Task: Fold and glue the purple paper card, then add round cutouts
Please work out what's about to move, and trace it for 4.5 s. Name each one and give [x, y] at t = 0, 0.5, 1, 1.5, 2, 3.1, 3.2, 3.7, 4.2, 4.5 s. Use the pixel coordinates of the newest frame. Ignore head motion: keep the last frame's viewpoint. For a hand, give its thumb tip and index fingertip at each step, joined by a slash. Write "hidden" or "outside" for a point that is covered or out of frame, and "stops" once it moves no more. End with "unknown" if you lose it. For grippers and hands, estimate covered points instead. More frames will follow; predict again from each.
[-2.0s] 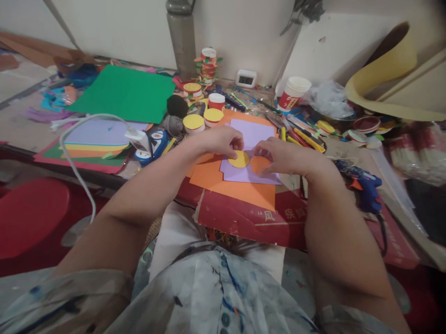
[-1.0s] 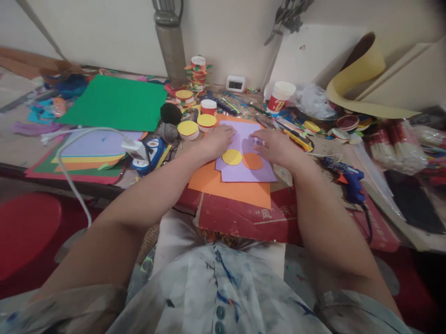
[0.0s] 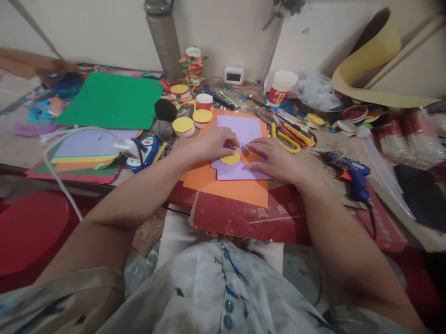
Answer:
red and clear pen: hidden hidden hidden hidden hidden hidden hidden [289, 97] [285, 124] [280, 126]
left hand: [231, 152]/[237, 150] [229, 155]/[232, 153] [228, 155]/[231, 152] [229, 147]/[236, 146] [242, 166]/[245, 168] [241, 169]/[245, 167] [241, 169]/[245, 167] [241, 167]/[247, 164] [242, 170]/[248, 167] [243, 173]/[245, 169]
right hand: [245, 165]/[241, 151] [251, 158]/[248, 149] [249, 167]/[244, 155] [251, 158]/[247, 152] [299, 120]/[293, 119] [282, 127]/[283, 128] [284, 127]/[286, 126] [290, 105]/[288, 103] [268, 125]/[273, 130] [261, 131]/[262, 138]

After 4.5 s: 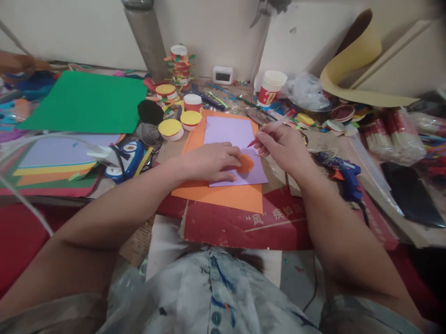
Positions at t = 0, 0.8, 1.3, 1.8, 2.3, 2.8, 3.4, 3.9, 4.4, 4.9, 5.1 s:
red and clear pen: [272, 128] [271, 130] [277, 127] [275, 127] [270, 132] [267, 137] stops
left hand: [236, 178]/[238, 173] [232, 144]/[234, 145] [220, 158]/[224, 158] [233, 168]/[241, 169] [234, 174]/[237, 173] [238, 178]/[243, 174] [237, 179]/[244, 174] [238, 179]/[244, 174] stops
right hand: [253, 133]/[254, 140] [253, 137]/[256, 140] [255, 132]/[257, 139] [254, 134]/[258, 141] [254, 142]/[255, 148] [255, 147]/[254, 152] [254, 148]/[254, 153] [253, 148]/[256, 153] [251, 150]/[256, 155] stops

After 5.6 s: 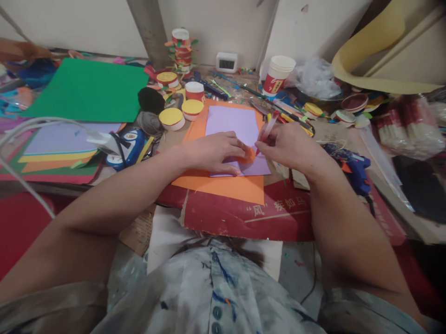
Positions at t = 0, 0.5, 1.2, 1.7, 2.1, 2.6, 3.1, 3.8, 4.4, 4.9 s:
red and clear pen: [268, 131] [266, 133] [265, 134] [263, 136] [266, 134] [258, 138] [256, 139] [261, 138] [277, 124] [275, 122]
left hand: [240, 173]/[246, 165] [239, 173]/[246, 164] [239, 163]/[247, 166] [231, 154]/[247, 162] [231, 155]/[245, 160] [226, 154]/[239, 162] [227, 155]/[237, 162] [227, 155]/[244, 163] [235, 153]/[248, 160] [235, 157]/[245, 162]
right hand: [256, 145]/[258, 150] [257, 148]/[257, 152] [253, 150]/[257, 155] [249, 153]/[254, 158] [247, 150]/[255, 158] [237, 153]/[244, 160] [239, 154]/[243, 160] [245, 155]/[255, 162] [255, 138]/[260, 143] [250, 124]/[257, 129]

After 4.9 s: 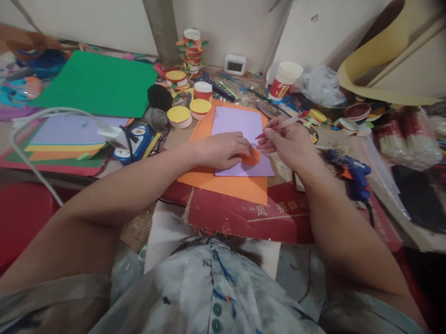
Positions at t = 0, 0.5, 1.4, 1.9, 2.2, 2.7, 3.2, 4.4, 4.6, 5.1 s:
red and clear pen: [282, 125] [278, 129] [278, 128] [276, 130] [274, 131] [271, 131] [267, 132] [261, 134] stops
left hand: [240, 158]/[249, 163] [244, 165]/[246, 160] [254, 178]/[250, 168] [254, 182]/[250, 169] [254, 185]/[248, 170] [256, 188]/[248, 173] [258, 189]/[248, 172] [264, 212]/[257, 169] [263, 214]/[259, 170] [259, 229]/[255, 179]
right hand: [257, 126]/[263, 131] [257, 136]/[261, 136] [262, 134]/[265, 144] [259, 136]/[262, 145] [259, 138]/[259, 146] [256, 137]/[256, 143] [249, 137]/[251, 144] [244, 140]/[246, 146] stops

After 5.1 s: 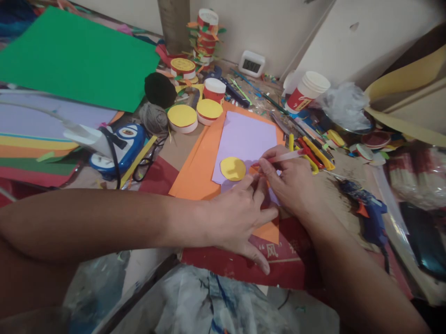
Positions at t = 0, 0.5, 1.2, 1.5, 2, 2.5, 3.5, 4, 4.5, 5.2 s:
red and clear pen: [279, 158] [279, 160] [282, 158] [282, 157] [288, 151] [294, 150] [324, 141] [334, 131] [370, 142] [299, 169]
left hand: [266, 271]/[265, 204] [267, 268]/[267, 206] [267, 268]/[270, 207] [267, 268]/[272, 204] [268, 267]/[272, 203] [265, 266]/[272, 202] [252, 173]/[254, 181] [255, 166]/[259, 173] [256, 165]/[255, 175] [259, 169]/[258, 175]
right hand: [259, 159]/[259, 167] [256, 164]/[257, 170] [259, 162]/[258, 171] [258, 160]/[258, 170] [262, 153]/[265, 163] [268, 150]/[271, 159] [299, 134]/[289, 148] [316, 123]/[306, 136] [347, 128]/[324, 133] [260, 169]/[261, 179]

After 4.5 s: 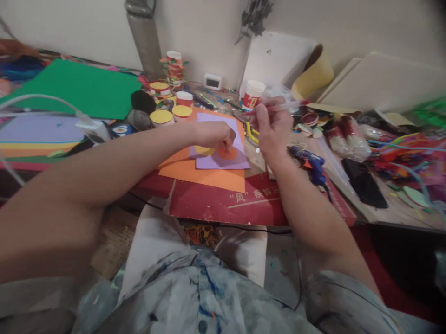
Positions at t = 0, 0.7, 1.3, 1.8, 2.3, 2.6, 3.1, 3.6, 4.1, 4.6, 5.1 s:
red and clear pen: [277, 108] [241, 132] [236, 135] [235, 135] [236, 135] [253, 121] [239, 130] [235, 134] [234, 138] [250, 120] [251, 127]
right hand: [259, 101]/[254, 109] [217, 138]/[224, 150] [217, 145]/[222, 150] [217, 147]/[225, 154] [218, 148]/[225, 154] [232, 131]/[237, 142] [219, 143]/[226, 148] [217, 150]/[225, 152] [220, 152]/[229, 154] [226, 126]/[235, 136] [236, 123]/[239, 127]

